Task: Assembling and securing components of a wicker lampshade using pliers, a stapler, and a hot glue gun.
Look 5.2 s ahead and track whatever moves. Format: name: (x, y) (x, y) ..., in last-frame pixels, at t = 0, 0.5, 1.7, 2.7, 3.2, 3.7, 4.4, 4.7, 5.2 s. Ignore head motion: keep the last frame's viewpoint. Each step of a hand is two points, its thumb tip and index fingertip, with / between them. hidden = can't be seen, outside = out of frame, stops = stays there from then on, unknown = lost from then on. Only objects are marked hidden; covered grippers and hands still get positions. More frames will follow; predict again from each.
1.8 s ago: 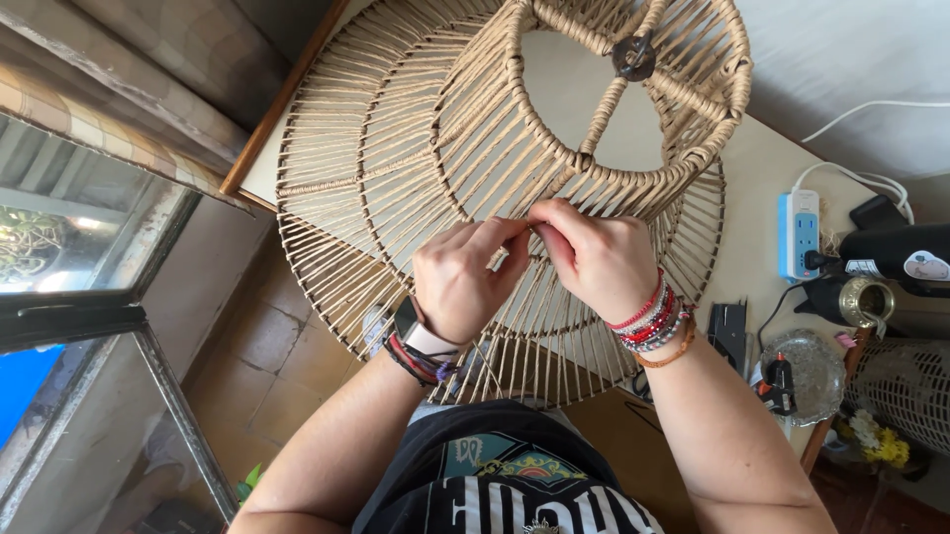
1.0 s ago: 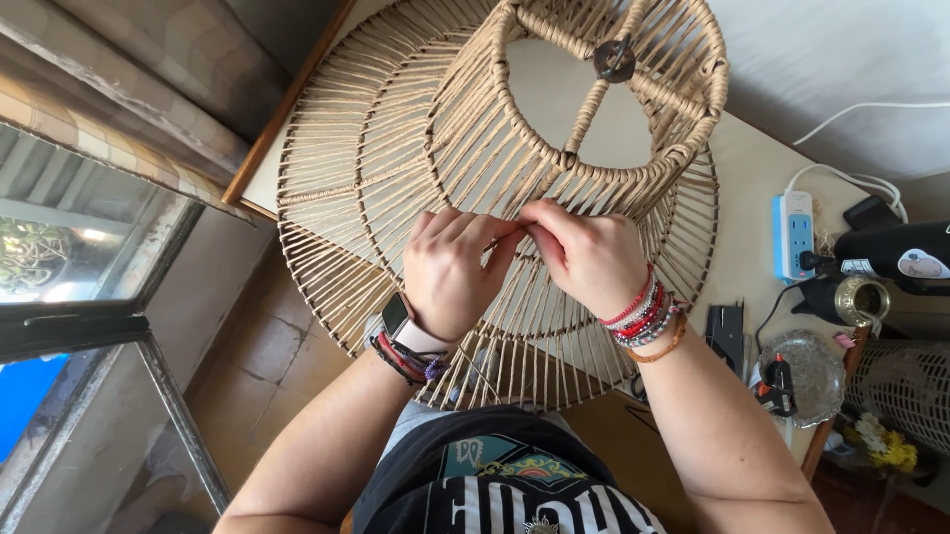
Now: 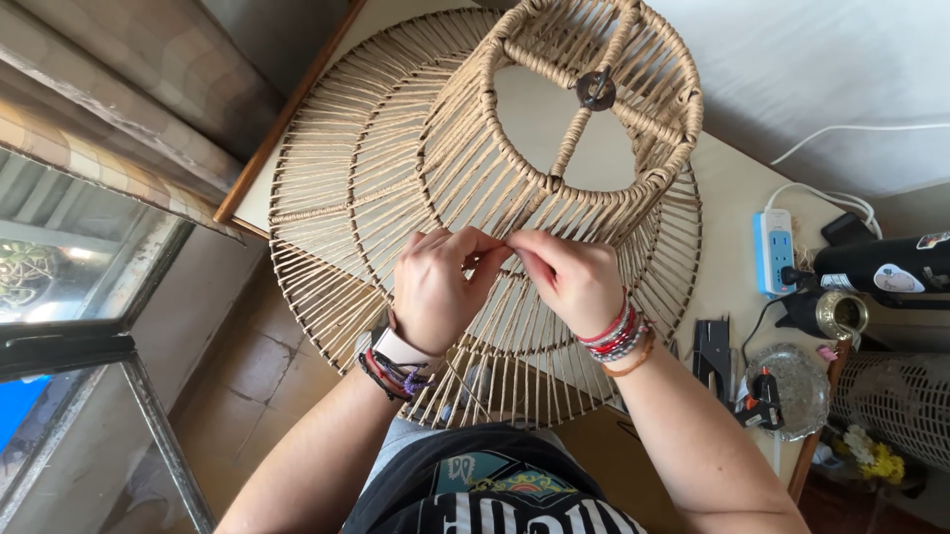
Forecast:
yellow and black needle-nose pliers: hidden hidden (680, 378) (620, 393) (525, 308) (514, 285) stops
left hand: (498, 252)/(492, 251) (501, 248)/(500, 248) (715, 444)/(742, 421) (607, 386)/(575, 344) (507, 257)/(502, 255) (507, 247)/(502, 253) (502, 254)/(503, 255) (499, 252)/(498, 254) (495, 258)/(492, 257)
right hand: (526, 244)/(510, 243) (535, 249)/(521, 246) (687, 404)/(691, 398) (578, 444)/(573, 434) (523, 352)/(498, 315) (506, 321)/(486, 309) (503, 316)/(483, 311) (508, 315)/(488, 316) (516, 322)/(495, 315)

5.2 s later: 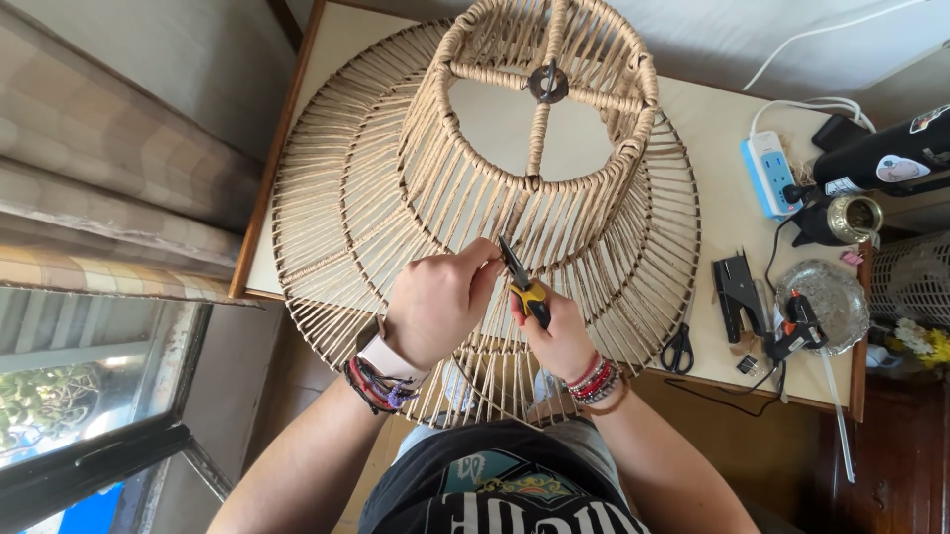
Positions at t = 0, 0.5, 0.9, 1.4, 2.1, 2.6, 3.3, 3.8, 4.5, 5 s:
yellow and black needle-nose pliers: (524, 288) (523, 291) (521, 286) (519, 295) (691, 334) (683, 333) (714, 328) stops
dark gray stapler: (738, 295) (738, 295) (738, 295) (738, 295) (738, 295) (735, 283) (793, 265) (691, 316) (545, 304) (525, 294)
left hand: (496, 268)/(492, 268) (501, 272)/(494, 275) (502, 270)/(499, 268) (506, 270)/(499, 275) (728, 359)/(719, 311) (690, 341)/(674, 320) (744, 326)/(722, 308) (717, 352)/(705, 307) (486, 260)/(483, 257) (484, 259)/(489, 264)
right hand: (533, 319)/(512, 319) (525, 320)/(504, 320) (518, 323)/(498, 322) (523, 329)/(501, 322) (671, 365)/(679, 354) (726, 324)/(770, 291) (791, 297)/(814, 274) (671, 386)/(663, 363) (529, 327)/(535, 322) (505, 311)/(516, 320)

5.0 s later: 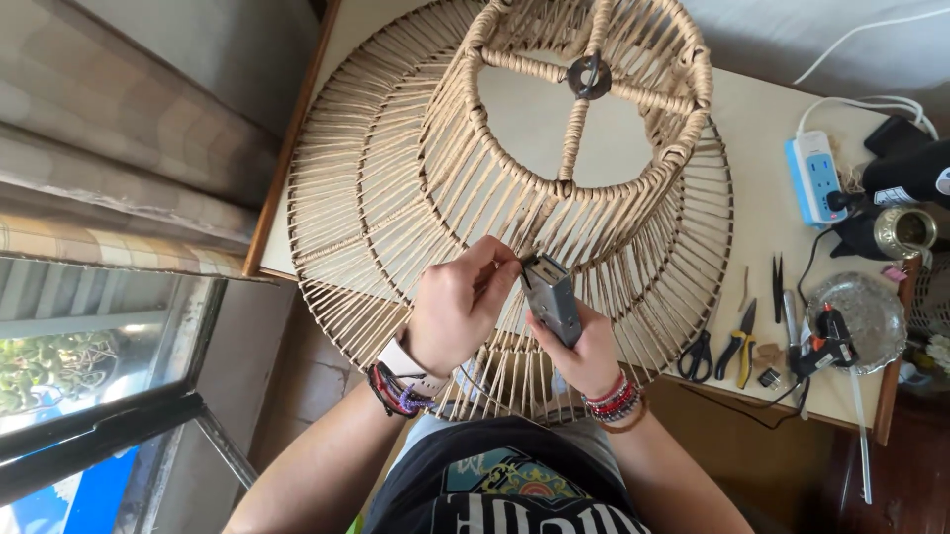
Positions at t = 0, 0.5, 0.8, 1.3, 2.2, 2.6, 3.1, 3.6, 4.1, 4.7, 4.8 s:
yellow and black needle-nose pliers: (741, 340) (741, 340) (741, 340) (741, 340) (741, 340) (741, 340) (741, 340) (847, 355) (702, 336) (590, 310) (589, 313)
dark gray stapler: (552, 300) (548, 297) (549, 296) (546, 296) (621, 319) (719, 316) (734, 305) (713, 311) (741, 324) stops
left hand: (516, 266)/(520, 272) (508, 268)/(514, 267) (508, 266)/(515, 267) (508, 266)/(514, 270) (534, 292)/(533, 251) (739, 353)/(707, 303) (746, 327)/(726, 295) (713, 320)/(697, 296) (667, 332)/(680, 312) (525, 268)/(527, 260) (525, 269)/(527, 266)
right hand: (531, 318)/(542, 327) (524, 315)/(527, 319) (517, 321)/(524, 319) (524, 307)/(539, 316) (590, 346)/(585, 330) (694, 377)/(731, 328) (727, 342)/(745, 327) (821, 359)/(816, 350) (699, 338)/(671, 331) (608, 351)/(585, 296) (607, 352)/(585, 296)

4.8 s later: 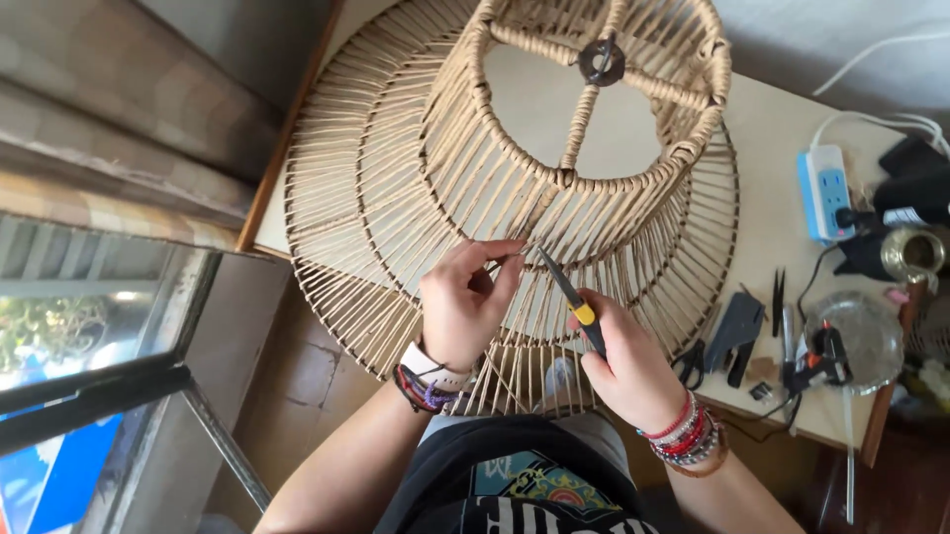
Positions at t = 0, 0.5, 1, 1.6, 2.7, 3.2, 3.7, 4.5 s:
yellow and black needle-nose pliers: (580, 309) (571, 322) (570, 323) (555, 324) (547, 329) (557, 323) (570, 314) (574, 313)
right hand: (596, 350)/(578, 291) (590, 362)/(569, 301) (597, 358)/(573, 308) (578, 371)/(534, 359) (563, 391)/(514, 360) (575, 379)/(531, 358) (587, 352)/(567, 308) (596, 346)/(576, 315)

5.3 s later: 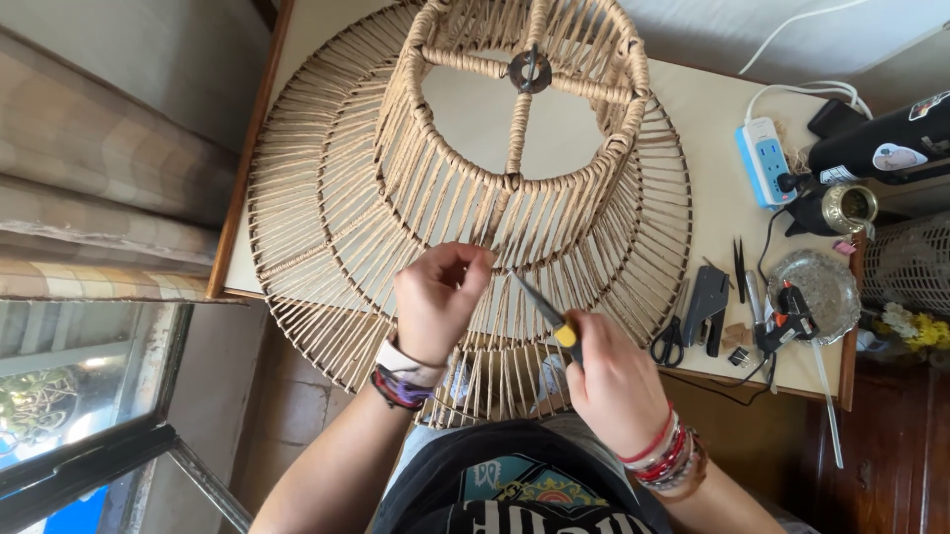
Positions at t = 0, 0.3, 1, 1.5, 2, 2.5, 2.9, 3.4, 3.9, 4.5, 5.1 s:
yellow and black needle-nose pliers: (561, 331) (552, 342) (710, 355) (736, 306) (703, 291) (717, 296) stops
black tweezers: (739, 271) (739, 271) (739, 271) (739, 271) (723, 243) (777, 323) (665, 402) (532, 472) (515, 501) (594, 318) (568, 293)
left hand: (488, 252)/(490, 262) (477, 260)/(493, 272) (545, 257)/(476, 234) (739, 319)/(717, 298) (705, 299)/(696, 277) (773, 324)/(768, 301) (627, 391)/(595, 379) (526, 405)/(506, 418) (541, 393)/(526, 404) (515, 270)/(478, 254) (493, 267)/(499, 253)
right hand: (579, 352)/(576, 323) (575, 368)/(560, 320) (716, 386)/(718, 349) (752, 347)/(750, 302) (720, 263)/(726, 264) (775, 331)/(764, 323) (660, 422)/(649, 432) (498, 489)/(489, 442) (479, 474)/(463, 460) (594, 322)/(589, 296) (565, 293)/(561, 270)

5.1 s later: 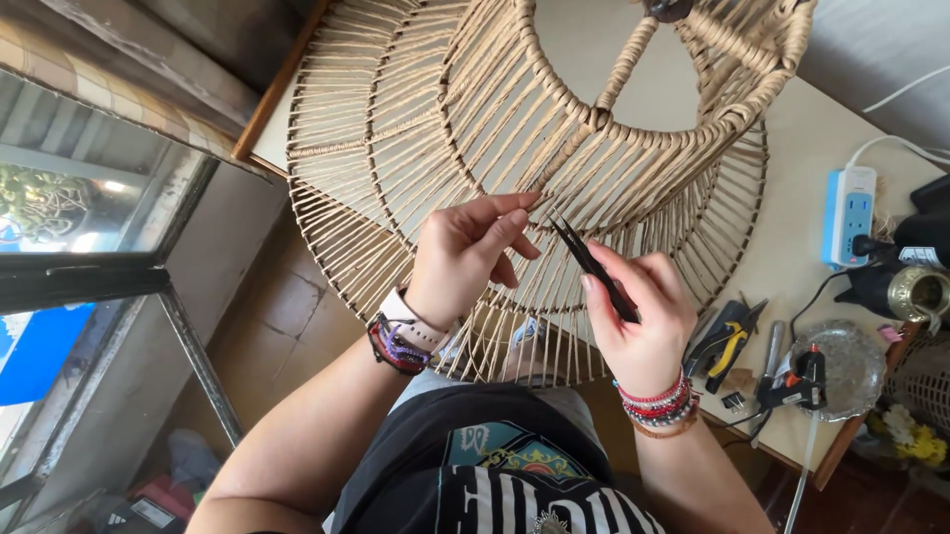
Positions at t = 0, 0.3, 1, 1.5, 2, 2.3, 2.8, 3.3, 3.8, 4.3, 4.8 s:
black tweezers: (595, 271) (590, 264) (583, 249) (581, 236) (573, 237) (555, 221) (586, 250) (587, 268) (573, 254) (571, 252) (559, 233)
left hand: (525, 216)/(536, 204) (524, 217)/(536, 200) (518, 210)/(533, 200) (526, 192)/(528, 187) (522, 192)/(525, 189) (525, 193)/(526, 186) (526, 200)/(531, 191) (525, 220)/(530, 216) (525, 217)/(529, 213) stops
right hand: (590, 272)/(596, 244) (589, 266)/(590, 241) (584, 255)/(578, 233) (581, 241)/(576, 219) (577, 240)/(572, 222) (569, 242)/(566, 224) (585, 254)/(581, 234) (585, 271)/(581, 252) (578, 265)/(573, 245) (578, 261)/(569, 245) (576, 253)/(570, 236)

